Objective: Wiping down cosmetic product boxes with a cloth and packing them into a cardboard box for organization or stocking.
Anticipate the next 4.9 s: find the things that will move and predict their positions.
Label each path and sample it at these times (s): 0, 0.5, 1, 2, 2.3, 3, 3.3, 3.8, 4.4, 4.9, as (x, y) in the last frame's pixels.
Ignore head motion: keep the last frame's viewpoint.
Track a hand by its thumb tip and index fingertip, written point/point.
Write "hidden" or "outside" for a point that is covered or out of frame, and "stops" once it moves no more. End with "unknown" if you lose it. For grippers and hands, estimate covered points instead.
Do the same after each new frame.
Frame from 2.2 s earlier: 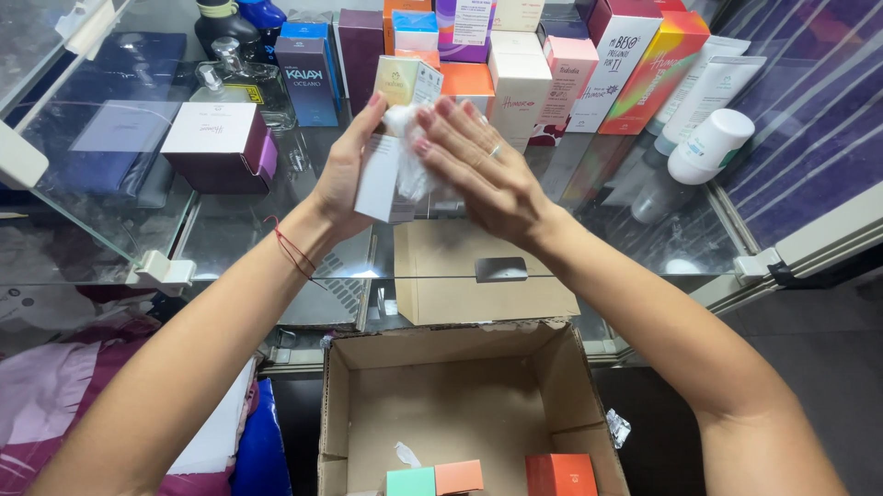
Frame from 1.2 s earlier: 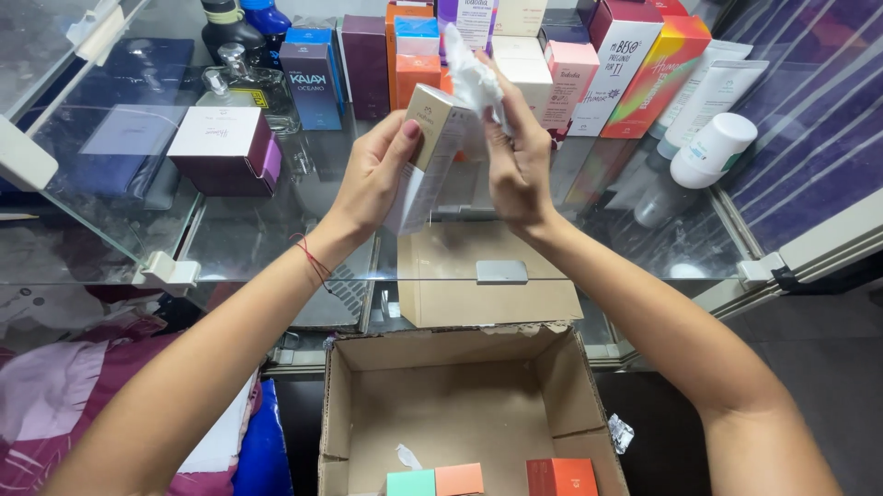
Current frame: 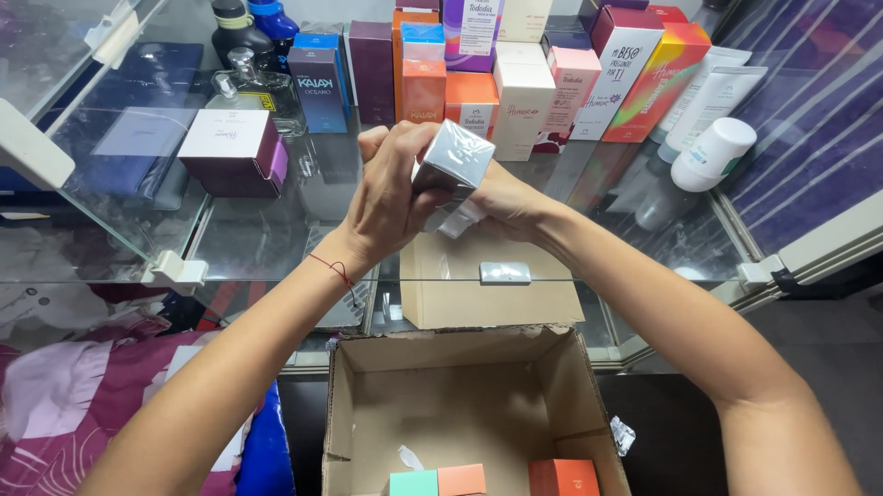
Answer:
silver and gold perfume box: (450, 168) (352, 89) (368, 83) (368, 75) stops
white cleaning cloth: (462, 218) (443, 164) (439, 166) (451, 221) (451, 221) (451, 221) (451, 221) (431, 216) (479, 215) (479, 215)
orange Kaiak deodorant box: (563, 478) (563, 478) (563, 478) (563, 478) (551, 491) (500, 308) (449, 185) (419, 142) (431, 167) (418, 175)
left hand: (445, 214)/(441, 131) (356, 101)/(324, 62) (364, 87)/(334, 44) (362, 112)/(370, 98) (369, 140)/(375, 117) (397, 184)/(394, 145) (467, 238)/(422, 141) (408, 155)/(410, 107) (426, 187)/(444, 143) (439, 198)/(443, 149)
right hand: (415, 186)/(410, 156) (440, 149)/(433, 171) (436, 154)/(428, 173) (454, 332)/(445, 307) outside/(534, 462) (553, 311)/(525, 230) (481, 171)/(487, 127) (458, 237)/(436, 222) (444, 177)/(444, 131) (438, 168)/(428, 141)

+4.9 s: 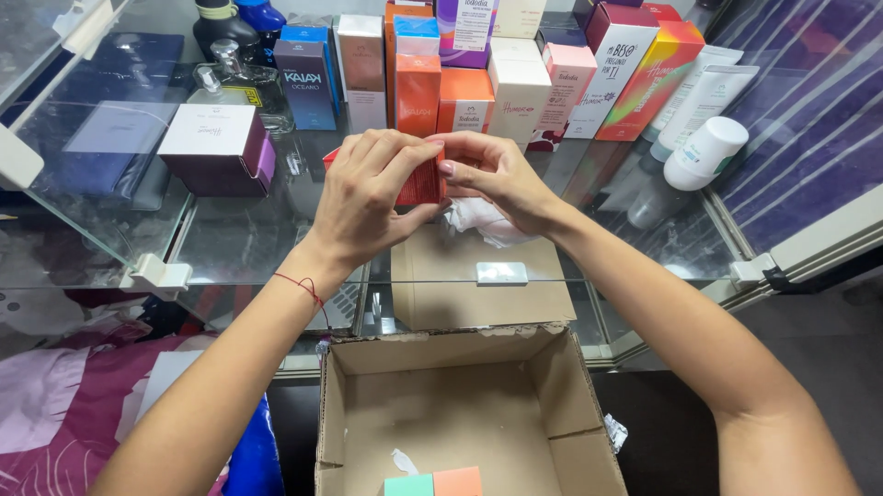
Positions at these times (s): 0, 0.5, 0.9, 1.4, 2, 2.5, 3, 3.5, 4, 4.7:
orange Kaiak deodorant box: (414, 175) (424, 179) (425, 177) (426, 177) (412, 171) (409, 167) (345, 124) (322, 96) (319, 157) (326, 145)
white roll-on deodorant with red cap: hidden hidden hidden hidden hidden hidden (458, 170) (470, 138) (457, 176) (446, 191)
left hand: (434, 198)/(439, 148) (444, 200)/(446, 146) (446, 195)/(445, 146) (444, 192)/(446, 146) (439, 184)/(435, 139) (429, 188)/(425, 139) (436, 142)/(463, 137) (412, 115)/(468, 90) (378, 188)/(370, 110) (462, 219)/(449, 163)
right hand: (434, 167)/(423, 140) (437, 179)/(432, 136) (434, 175)/(427, 135) (440, 175)/(429, 131) (490, 155)/(450, 141) (447, 174)/(435, 170) (439, 189)/(440, 169) (482, 151)/(463, 122) (469, 183)/(456, 140) (485, 226)/(452, 197)

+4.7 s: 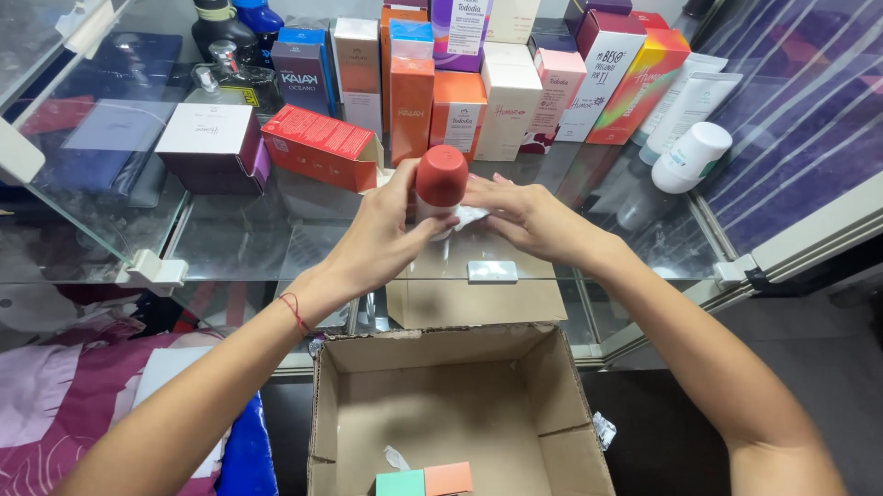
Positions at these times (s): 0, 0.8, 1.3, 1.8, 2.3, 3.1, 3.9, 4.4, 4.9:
white cleaning cloth: (469, 215) (454, 180) (482, 119) (445, 175) (451, 152) (426, 168) (450, 151) (456, 178) (494, 198)
white roll-on deodorant with red cap: (439, 190) (460, 136) (460, 165) (435, 132) (449, 140) (439, 215) (439, 199) (438, 161) (461, 180)
left hand: (454, 218)/(443, 162) (396, 87)/(489, 115) (424, 116)/(488, 153) (413, 108)/(475, 133) (428, 108)/(473, 130) (423, 120)/(453, 134) (431, 121)/(463, 107) (443, 134)/(425, 78) (498, 225)/(455, 171)
right hand: (477, 225)/(445, 196) (454, 206)/(431, 172) (516, 130)/(484, 103) (445, 203)/(412, 196) (466, 168)/(438, 152) (442, 178)/(410, 159) (435, 207)/(434, 135) (459, 184)/(441, 152) (477, 148)/(452, 187)

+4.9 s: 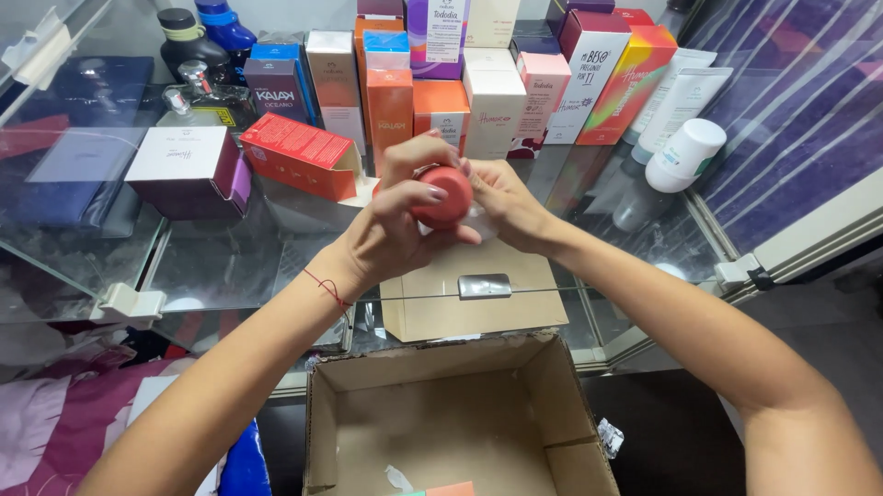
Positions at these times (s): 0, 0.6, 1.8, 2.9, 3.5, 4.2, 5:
white cleaning cloth: (479, 214) (474, 174) (459, 224) (459, 224) (459, 224) (459, 224) (468, 108)
orange Kaiak deodorant box: (302, 157) (302, 157) (352, 185) (428, 180) (413, 193) (393, 182) (413, 176)
white roll-on deodorant with red cap: (441, 198) (435, 199) (442, 183) (456, 168) hidden hidden hidden
left hand: (484, 242)/(434, 190) (470, 217)/(435, 199) (324, 206)/(365, 159) (441, 204)/(445, 142) (434, 209)/(428, 161) (413, 185)/(403, 146) (425, 222)/(377, 111)
right hand: (461, 160)/(438, 201) (453, 171)/(455, 181) (436, 216)/(473, 161) (449, 191)/(464, 131) (430, 204)/(433, 169) (408, 263)/(392, 190) (469, 115)/(469, 92)

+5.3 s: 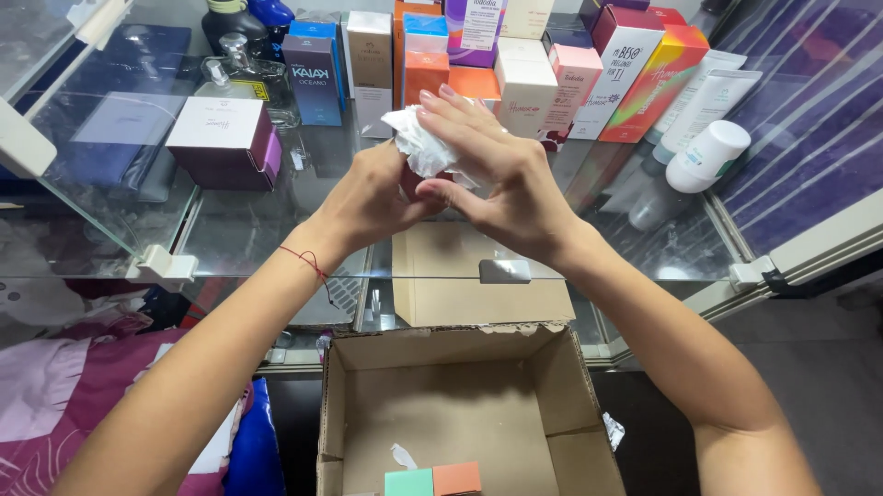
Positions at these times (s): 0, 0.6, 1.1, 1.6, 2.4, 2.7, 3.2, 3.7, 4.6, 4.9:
white cleaning cloth: (421, 141) (426, 148) (411, 184) (430, 191) (458, 145) (469, 117) (414, 188) (489, 106) (476, 187) (464, 155)
orange Kaiak deodorant box: (418, 176) (423, 142) (387, 103) (393, 91) (463, 89) (445, 130) (441, 97) (449, 113) (479, 114) (429, 85)
left hand: (440, 195)/(421, 162) (418, 155)/(416, 134) (385, 112)/(380, 77) (351, 77)/(405, 60) (433, 68)/(482, 68) (452, 119)/(474, 76) (413, 72)/(462, 90) (434, 84)/(475, 98) (472, 152)/(443, 77) (447, 126)/(385, 59)
right hand: (430, 187)/(420, 116) (461, 153)/(426, 135) (437, 193)/(402, 183) (458, 201)/(432, 189) (493, 169)/(460, 129) (497, 137)/(475, 95) (438, 204)/(416, 196) (512, 125)/(500, 82) (458, 153)/(440, 146) (502, 176)/(455, 141)

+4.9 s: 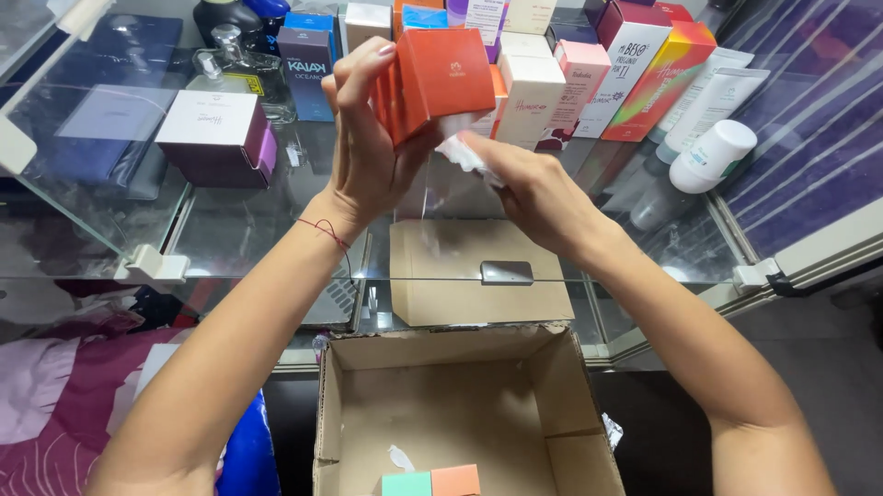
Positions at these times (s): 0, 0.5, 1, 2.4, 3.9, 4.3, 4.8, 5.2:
white cleaning cloth: (466, 156) (480, 201) stops
orange Kaiak deodorant box: (433, 85) (515, 139) (661, 121) (669, 125) stops
mint green box: (406, 485) (406, 485) (406, 485) (406, 485) hidden hidden (418, 425) (418, 431)
pink patterned box: hidden hidden outside outside (429, 452) (452, 419) (447, 471) (447, 471)
small red-orange box: hidden hidden hidden outside (468, 413) (480, 421) stops
left hand: (449, 127)/(386, 57) (495, 207)/(476, 103) (448, 122)/(433, 58) (455, 101)/(418, 49) (425, 460)/(442, 388) (438, 442)/(457, 393) (447, 436)/(448, 375) (436, 398)/(436, 342)
right hand: (504, 178)/(457, 142) (520, 136)/(550, 78) (660, 97)/(705, 69) (543, 133)/(570, 48) (484, 429)/(452, 358) outside/(432, 456) outside outside

